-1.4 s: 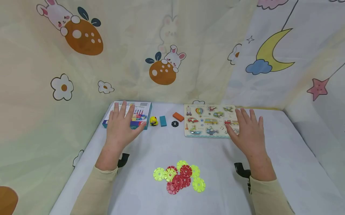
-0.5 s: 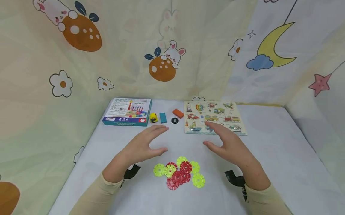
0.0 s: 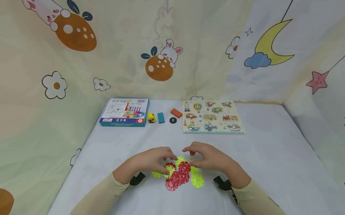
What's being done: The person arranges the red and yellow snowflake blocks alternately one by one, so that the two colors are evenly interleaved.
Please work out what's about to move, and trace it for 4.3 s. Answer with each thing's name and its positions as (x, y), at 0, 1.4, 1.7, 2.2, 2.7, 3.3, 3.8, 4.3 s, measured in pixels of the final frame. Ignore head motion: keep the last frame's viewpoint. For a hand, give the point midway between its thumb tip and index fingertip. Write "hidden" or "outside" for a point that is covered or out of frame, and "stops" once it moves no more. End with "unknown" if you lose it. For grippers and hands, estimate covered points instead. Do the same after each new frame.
yellow snowflake block: (169, 171) (169, 172) (169, 169) (154, 147) (136, 138) (133, 139) stops
red snowflake block: (184, 167) (184, 166) (184, 167) (184, 167) (184, 167) (185, 157) (179, 141) (158, 133)
left hand: (175, 169) (171, 176) (172, 173) (158, 150) (139, 140) (135, 141) stops
right hand: (187, 159) (183, 169) (183, 169) (182, 170) (182, 170) (184, 161) (179, 143) (157, 135)

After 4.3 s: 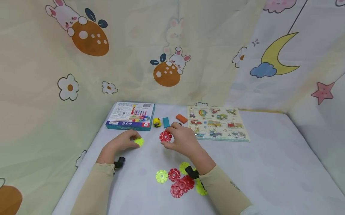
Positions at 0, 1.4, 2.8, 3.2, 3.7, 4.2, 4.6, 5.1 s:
red snowflake block: (165, 137) (149, 143) stops
yellow snowflake block: (162, 176) (162, 176) (162, 176) (162, 176) (161, 176) (159, 177) (160, 148) (163, 144)
left hand: (141, 143) (142, 143) (150, 143) stops
right hand: (164, 138) (152, 144) (160, 158) (160, 179) (162, 180) (158, 178) (157, 149) (162, 145)

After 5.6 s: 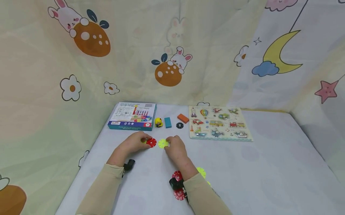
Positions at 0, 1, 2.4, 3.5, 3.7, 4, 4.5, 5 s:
red snowflake block: (177, 176) (177, 176) (177, 176) (175, 174) (174, 175) (177, 167) (175, 140) (172, 144)
left hand: (152, 143) (159, 142) (163, 144) stops
right hand: (167, 145) (165, 145) (177, 173) (176, 178) (175, 178) (173, 167) (174, 142) (172, 145)

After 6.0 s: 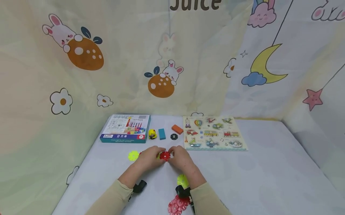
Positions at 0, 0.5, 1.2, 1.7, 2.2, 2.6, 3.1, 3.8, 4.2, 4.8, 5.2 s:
yellow snowflake block: (183, 181) (183, 181) (183, 181) (181, 181) (183, 164) (183, 146) (178, 155) stops
left hand: (166, 158) (168, 159) (167, 159) (167, 159) (168, 158) (168, 158) (167, 158) (175, 154) (178, 157) stops
right hand: (169, 158) (173, 156) (188, 180) (184, 185) (186, 166) (183, 145) (178, 155) (181, 158) (181, 158) (180, 167) (178, 203)

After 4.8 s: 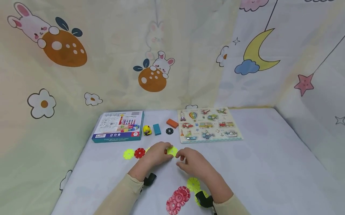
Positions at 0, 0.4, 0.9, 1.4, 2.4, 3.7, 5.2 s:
red snowflake block: (178, 198) (179, 197) (180, 197) (191, 154) (183, 151) stops
yellow snowflake block: (194, 185) (194, 185) (194, 185) (194, 185) (194, 185) (194, 185) (201, 150)
left hand: (174, 153) (174, 152) (174, 153) (174, 152) (175, 153) (186, 153) (185, 153)
right hand: (177, 163) (177, 199) (177, 202) (190, 156) (189, 154) (189, 169) (201, 149)

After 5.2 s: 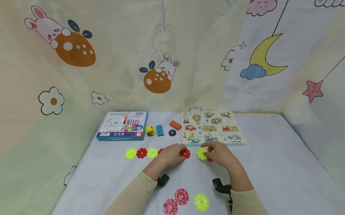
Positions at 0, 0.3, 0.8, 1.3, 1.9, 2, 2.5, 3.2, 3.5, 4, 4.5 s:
yellow snowflake block: (203, 153) (198, 154) (196, 153) (196, 154) (196, 154) (196, 154) (195, 154) (196, 154) (196, 154) (196, 154) (199, 153)
red snowflake block: (182, 196) (182, 196) (182, 196) (182, 196) (182, 196) (182, 196) (181, 195) (212, 150) (208, 153) stops
left hand: (187, 156) (187, 156) (188, 156) (198, 155) (196, 155) (196, 155) (196, 155) (197, 155) (196, 155) (196, 155) (206, 154)
right hand: (203, 152) (200, 152) (202, 156) (202, 156) (188, 181) (185, 192) (180, 199) (210, 152) (207, 154) unknown

